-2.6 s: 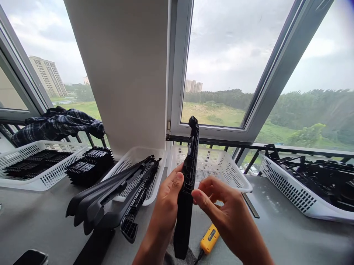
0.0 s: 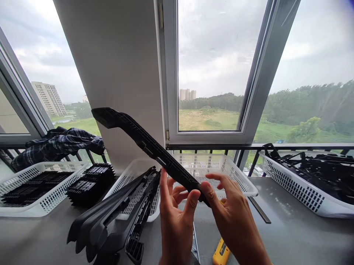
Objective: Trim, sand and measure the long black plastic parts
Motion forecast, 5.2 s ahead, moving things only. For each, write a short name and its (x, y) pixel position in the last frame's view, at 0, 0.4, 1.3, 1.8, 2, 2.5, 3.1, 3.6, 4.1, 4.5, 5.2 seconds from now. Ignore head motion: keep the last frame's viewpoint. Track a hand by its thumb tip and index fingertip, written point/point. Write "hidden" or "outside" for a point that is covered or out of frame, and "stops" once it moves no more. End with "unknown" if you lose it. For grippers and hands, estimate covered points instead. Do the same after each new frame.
long black plastic trim part: (160, 155) (164, 158) (178, 165) (178, 170) (173, 173) (162, 164) (153, 165) (165, 179) (167, 176) (164, 175) (159, 173)
yellow and black utility knife: hidden (219, 205) (221, 209) (208, 220) (202, 214) (203, 205) (208, 203) (205, 208) (208, 213) stops
left hand: (195, 186)/(163, 166) (194, 185)/(164, 167) (194, 185)/(174, 167) (186, 184)/(172, 170) (181, 182)/(166, 169) (170, 179)/(164, 166) (156, 177)/(162, 167) (164, 177)/(172, 180) (167, 179)/(171, 186) (167, 181)/(169, 177) (164, 179)/(167, 176)
right hand: (204, 181)/(203, 179) (200, 184)/(203, 179) (205, 194)/(198, 176) (200, 198)/(195, 182) (199, 214)/(192, 189) (194, 209)/(191, 203) (196, 216)/(199, 213) (198, 219)/(194, 213) (202, 222)/(195, 211) (202, 224)/(196, 214) (201, 219)/(198, 216)

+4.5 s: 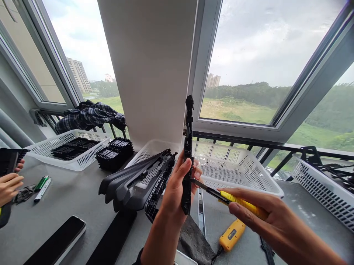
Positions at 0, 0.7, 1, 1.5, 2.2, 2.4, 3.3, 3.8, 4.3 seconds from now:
long black plastic trim part: (188, 153) (183, 151) (178, 144) (183, 142) (178, 147) (182, 151) (186, 156) (196, 162) (195, 169)
yellow and black utility knife: (228, 198) (230, 198) (224, 199) (224, 200) (224, 201) (224, 201) (227, 205) (233, 192) (227, 190)
left hand: (194, 159)/(192, 157) (190, 156)/(189, 156) (187, 156)/(180, 143) (188, 156)/(184, 141) (177, 153)/(188, 158) (172, 151)/(189, 159) (176, 155)/(193, 159) (190, 154)/(207, 166) (192, 154)/(208, 167)
right hand: (223, 207)/(214, 197) (225, 202)/(217, 199) (222, 197)/(220, 212) (221, 198)/(219, 213) (219, 210)/(214, 206) (220, 208)/(212, 198) (219, 213)/(212, 203) (223, 198)/(218, 190) (221, 193)/(213, 187)

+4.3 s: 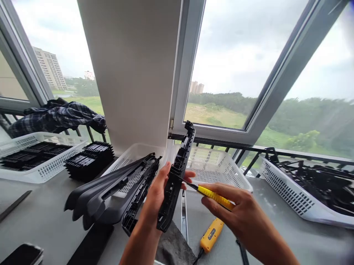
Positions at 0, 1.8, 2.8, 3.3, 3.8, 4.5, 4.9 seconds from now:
long black plastic trim part: (177, 174) (146, 189) (148, 187) (147, 188) (148, 186) (143, 183) (139, 184)
yellow and black utility knife: (207, 193) (206, 197) (217, 217) (218, 217) (233, 207) (240, 201) (232, 197)
left hand: (174, 159)/(189, 171) (184, 167)/(183, 164) (181, 168)/(182, 166) (182, 169)/(183, 166) (184, 169)/(185, 167) (180, 165)/(181, 165) (179, 165)/(181, 163)
right hand: (201, 196)/(195, 191) (200, 181)/(192, 202) (205, 198)/(205, 227) (204, 199)/(208, 227) (224, 188)/(219, 213) (234, 179)/(233, 205) (226, 179)/(224, 202)

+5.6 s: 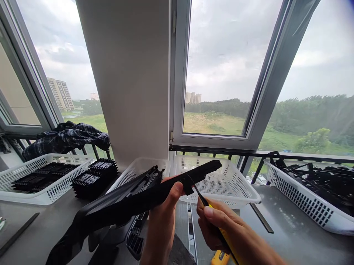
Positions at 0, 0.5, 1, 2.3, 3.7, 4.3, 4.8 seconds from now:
long black plastic trim part: (143, 200) (141, 200) (143, 200) (169, 190) (167, 190) (190, 207) (193, 211)
yellow and black utility knife: (216, 221) (210, 222) (229, 215) hidden (191, 226) (228, 244) (207, 243)
left hand: (181, 180)/(183, 180) (178, 179)/(179, 177) (179, 179)/(182, 178) (163, 174)/(175, 173) (157, 177)/(177, 176) (186, 178)/(206, 188) (189, 180)/(210, 193)
right hand: (200, 205)/(205, 226) (195, 204)/(196, 219) (213, 192)/(211, 208) (187, 219)/(203, 248) (185, 227)/(208, 245) (194, 237)/(216, 241) (199, 236)/(221, 243)

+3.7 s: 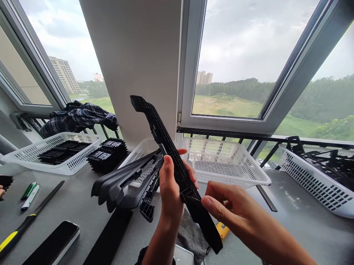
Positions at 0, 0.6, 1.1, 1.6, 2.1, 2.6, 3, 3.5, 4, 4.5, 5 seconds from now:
long black plastic trim part: (177, 166) (200, 183) (202, 187) (202, 186) (195, 183) (198, 184) (204, 186) (206, 187) (203, 187) stops
yellow and black utility knife: (200, 199) (237, 217) (216, 214) (211, 198) (209, 209) (213, 208) (214, 201) (216, 193) (214, 191) (208, 190) (208, 191)
left hand: (167, 152)/(187, 153) (197, 155)/(217, 167) (201, 158)/(220, 171) (200, 156)/(219, 171) (193, 155)/(214, 169) (196, 154)/(217, 169) (197, 159)/(217, 166) (202, 161)/(219, 178) unknown
right hand: (195, 200)/(216, 216) (203, 209)/(224, 213) (209, 208)/(229, 215) (208, 194)/(224, 204) (205, 205)/(219, 204) (207, 202)/(218, 202) (206, 216)/(214, 209) (213, 187)/(222, 195) (212, 187)/(222, 193) (206, 184)/(214, 193) (209, 184)/(216, 190)

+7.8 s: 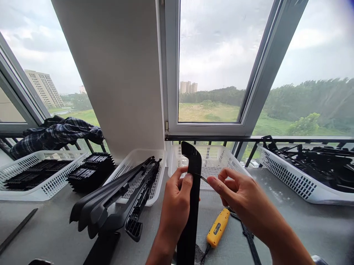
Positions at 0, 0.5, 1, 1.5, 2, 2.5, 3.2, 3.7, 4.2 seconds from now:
long black plastic trim part: (191, 208) (189, 206) (196, 209) (199, 209) (197, 212) (194, 213) (194, 215) (192, 216) (189, 212)
yellow and black utility knife: (205, 180) (202, 178) (196, 173) (195, 171) (197, 174) (204, 170) (202, 174) (201, 175) (207, 175)
left hand: (192, 170)/(194, 171) (191, 168)/(193, 172) (194, 171)/(197, 176) (189, 171)/(191, 173) (192, 171)/(192, 171) (197, 172)/(194, 182) (203, 176)/(203, 186) (204, 178)/(204, 183) (198, 182)/(201, 183)
right hand: (207, 176)/(221, 194) (202, 175)/(217, 194) (198, 169)/(206, 189) (196, 167)/(199, 193) (198, 170)/(209, 197) (207, 168)/(211, 191) (203, 173)/(218, 195) (203, 175)/(216, 196) (208, 174)/(226, 198)

